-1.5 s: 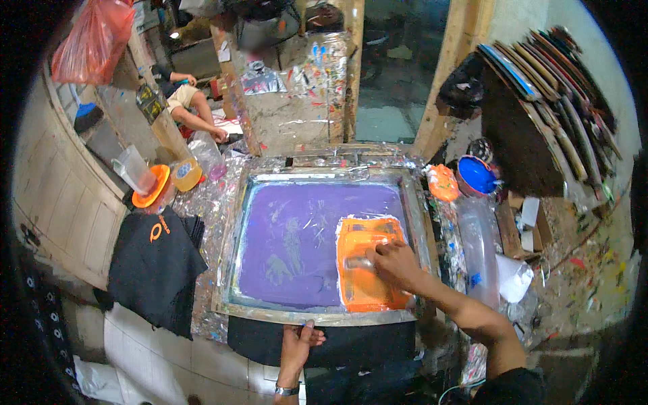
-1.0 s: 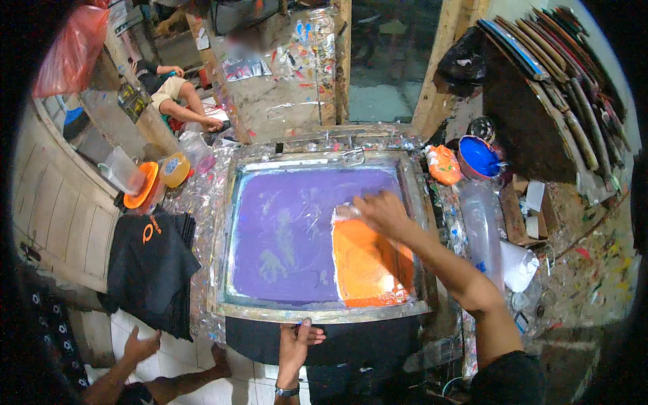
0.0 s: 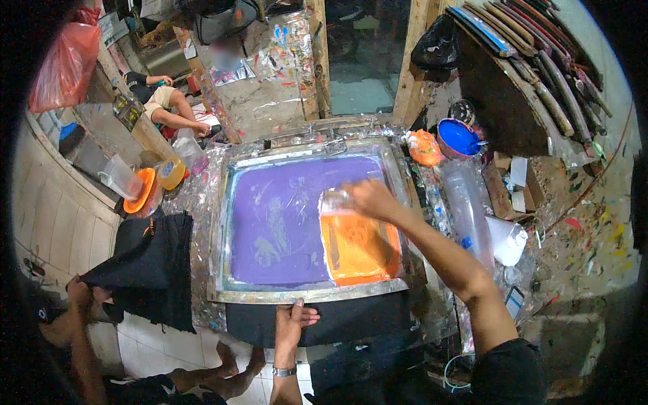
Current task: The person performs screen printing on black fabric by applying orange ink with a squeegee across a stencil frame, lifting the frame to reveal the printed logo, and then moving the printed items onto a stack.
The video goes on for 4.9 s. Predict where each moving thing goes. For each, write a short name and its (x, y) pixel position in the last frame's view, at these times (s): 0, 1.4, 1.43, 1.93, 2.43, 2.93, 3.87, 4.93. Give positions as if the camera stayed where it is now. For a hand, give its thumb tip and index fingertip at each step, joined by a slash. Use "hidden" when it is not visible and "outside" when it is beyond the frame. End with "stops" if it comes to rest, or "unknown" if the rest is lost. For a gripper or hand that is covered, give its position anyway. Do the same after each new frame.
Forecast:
wooden screen printing frame with purple mesh: (307, 219) (293, 216) (296, 210) (282, 113) (273, 99) (274, 82) (287, 74) (277, 87)
small ink squeegee: (339, 199) (365, 239) (371, 224) (330, 29) (341, 15) (349, 3) hidden hidden
black fabric piece with orange logo: (329, 322) (329, 322) (329, 322) (315, 277) (255, 260) (127, 245) (160, 262) (138, 262)
left hand: (300, 300)/(298, 303) (284, 295)/(277, 290) (288, 287)/(275, 277) (250, 286)/(239, 288) (205, 207)/(219, 204) (99, 267)/(106, 261) (124, 240)/(122, 237) (186, 260)/(182, 261)
right hand: (345, 212)/(345, 194) (357, 261)/(381, 234) (361, 239)/(390, 211) (332, 31)/(373, 27) (344, 10)/(375, 13) outside/(372, 8) outside outside

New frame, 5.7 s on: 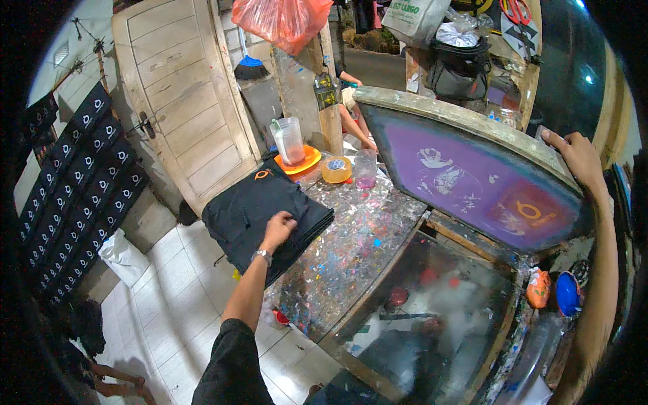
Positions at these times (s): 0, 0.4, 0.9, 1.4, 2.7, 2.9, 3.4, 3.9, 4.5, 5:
black fabric piece with orange logo: (253, 208) (253, 208) (249, 209) (240, 215) (240, 215) (240, 215) hidden hidden hidden hidden
black fabric piece with orange logo: hidden hidden hidden hidden hidden (252, 223) (256, 221) (253, 223) (257, 221) (266, 229)
left hand: (287, 226)/(284, 223) (285, 240)/(280, 227) (267, 222)/(263, 220) (287, 226)/(283, 223) (293, 227)/(298, 226) (300, 230)/(302, 226) (269, 215)/(274, 216) (295, 223)/(292, 220) (299, 233)/(296, 231) (258, 200)/(271, 203)
right hand: (547, 133)/(562, 152) (547, 131)/(563, 143) (558, 125)/(561, 134) (553, 123)/(558, 132) (553, 127)/(562, 138) (553, 127)/(562, 138) (551, 128)/(562, 140) (552, 130)/(564, 139) (555, 130)/(567, 139) (540, 135)/(565, 159)

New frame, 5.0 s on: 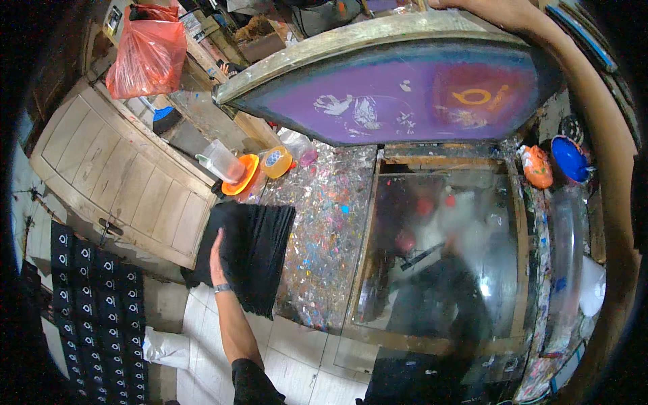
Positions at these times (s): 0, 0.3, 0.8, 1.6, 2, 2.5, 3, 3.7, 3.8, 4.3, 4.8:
wooden screen printing frame with purple mesh: (395, 89) (399, 87) (387, 111) (432, 104) (431, 94) (417, 112) (425, 181) (417, 234) stops
small ink squeegee: hidden hidden hidden hidden hidden hidden (465, 132) (458, 214) (453, 203) (450, 283) (448, 202)
black fabric piece with orange logo: (243, 253) (277, 261) (390, 283) (442, 280) (439, 285) (442, 295) (430, 355) stops
left hand: (223, 232)/(236, 227) (342, 257)/(344, 262) (490, 268)/(490, 255) (408, 306)/(402, 276) (401, 310)/(394, 281) (435, 335)/(435, 302) (401, 290)/(379, 254) (392, 312)/(390, 310) (392, 313)/(391, 315) (390, 313)/(388, 313) (389, 313)/(385, 312)
right hand: (434, 5)/(487, 19) (430, 12)/(489, 26) (444, 14)/(492, 31) (430, 4)/outside (432, 5)/outside (425, 9)/outside (461, 142)/(497, 130) (459, 218)/(465, 202) (456, 212)/(466, 197) (464, 292)/(466, 281) (457, 208)/(458, 198)

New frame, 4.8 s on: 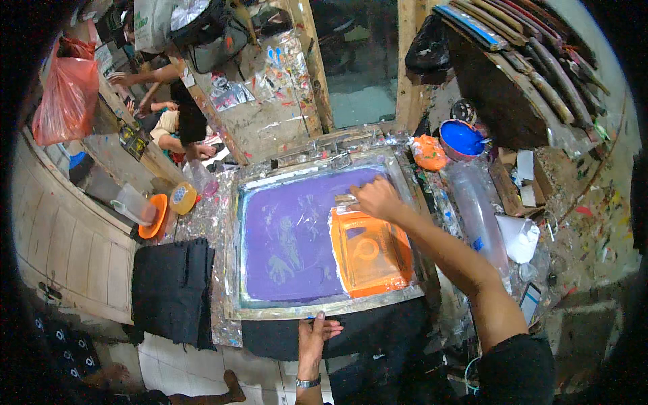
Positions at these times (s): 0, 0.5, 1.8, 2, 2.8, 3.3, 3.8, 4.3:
wooden screen printing frame with purple mesh: (322, 239) (331, 237) (285, 129) (277, 127) (276, 121) (307, 105) (314, 202) (321, 238)
small ink squeegee: (349, 202) (371, 286) (324, 64) (315, 34) (305, 35) (297, 35) (345, 160) (362, 251)
black fabric piece with orange logo: (339, 334) (339, 334) (339, 334) (336, 294) (191, 296) (191, 296) hidden hidden
black fabric piece with orange logo: hidden hidden hidden hidden (328, 291) (344, 281) (342, 335) (342, 335)
left hand: (321, 313)/(318, 314) (321, 310)/(327, 314) (366, 309)/(360, 308) (279, 308)/(268, 309) (165, 287)/(146, 278) (363, 316)/(347, 290) (297, 278)/(271, 253) (318, 306)/(312, 302)
right hand: (358, 206)/(358, 197) (372, 296)/(384, 280) (309, 42)/(367, 48) (350, 31)/(323, 28) (310, 36)/(354, 29) (309, 34)/(341, 31) (336, 172)/(365, 149) (368, 250)/(367, 237)

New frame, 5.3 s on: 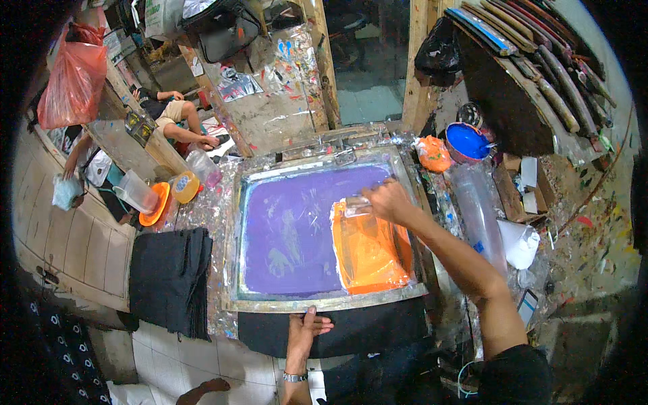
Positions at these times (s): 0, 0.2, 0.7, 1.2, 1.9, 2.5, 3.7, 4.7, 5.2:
wooden screen printing frame with purple mesh: (324, 232) (321, 235) (325, 234) (318, 237) (320, 238) (317, 219) (285, 121) (289, 106) (311, 109)
small ink squeegee: (359, 206) (371, 233) (364, 265) (352, 209) (364, 244) (377, 233) (323, 33) (348, 21) (309, 42)
black fabric piece with orange logo: (339, 331) (339, 331) (339, 331) (339, 331) (339, 331) (339, 331) (327, 293) (185, 289) (171, 282)
black fabric piece with orange logo: hidden hidden hidden hidden hidden hidden hidden (316, 294) (332, 283)
left hand: (312, 307)/(309, 310) (314, 309)/(310, 310) (313, 305)/(315, 309) (313, 307)/(310, 311) (314, 310)/(314, 312) (289, 281)/(288, 278) (303, 294)/(286, 294) (108, 289)/(108, 296) (386, 306)/(374, 279)
right hand: (368, 212)/(370, 203) (370, 240)/(383, 227) (369, 270)/(375, 253) (361, 215)/(363, 204) (372, 244)/(377, 234) (369, 243)/(402, 221) (329, 35)/(352, 37) (367, 23)/(355, 17) (318, 42)/(346, 39)

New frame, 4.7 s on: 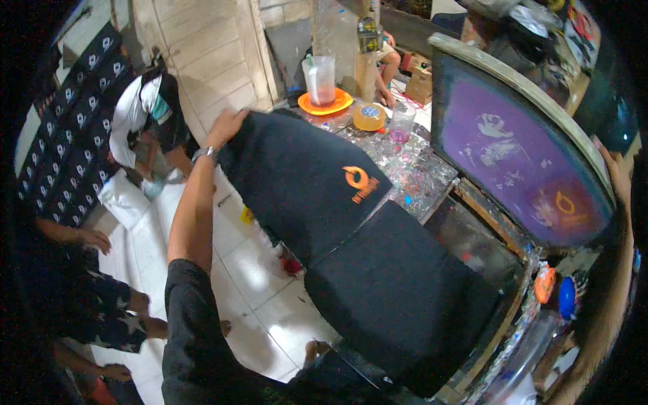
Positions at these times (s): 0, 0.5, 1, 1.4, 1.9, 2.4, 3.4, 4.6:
wooden screen printing frame with purple mesh: (516, 152) (558, 188) (522, 251) (460, 259) (452, 262) (452, 262) (455, 262) (562, 204)
small ink squeegee: (596, 143) (590, 148) (552, 246) (459, 325) (472, 298) (471, 296) (483, 284) (595, 167)
black fabric piece with orange logo: (304, 182) (311, 170) (311, 170) (311, 170) (311, 170) hidden hidden hidden
black fabric piece with orange logo: (400, 294) (420, 299) (401, 342) (401, 342) (401, 342) (401, 342) (401, 342) (425, 302)
left hand: (241, 115)/(233, 120) (435, 353)/(451, 327) (466, 295)/(461, 256) (408, 308)/(403, 300) (401, 314)/(392, 309) (401, 313)/(393, 311) (400, 314)/(392, 311) (446, 358)/(446, 351)
right hand: (605, 159)/(601, 145) (597, 159)/(599, 167) (545, 250)/(560, 252) (460, 331)/(472, 321) (475, 309)/(483, 302) (470, 309)/(480, 300) (483, 290)/(493, 284) (600, 178)/(604, 191)

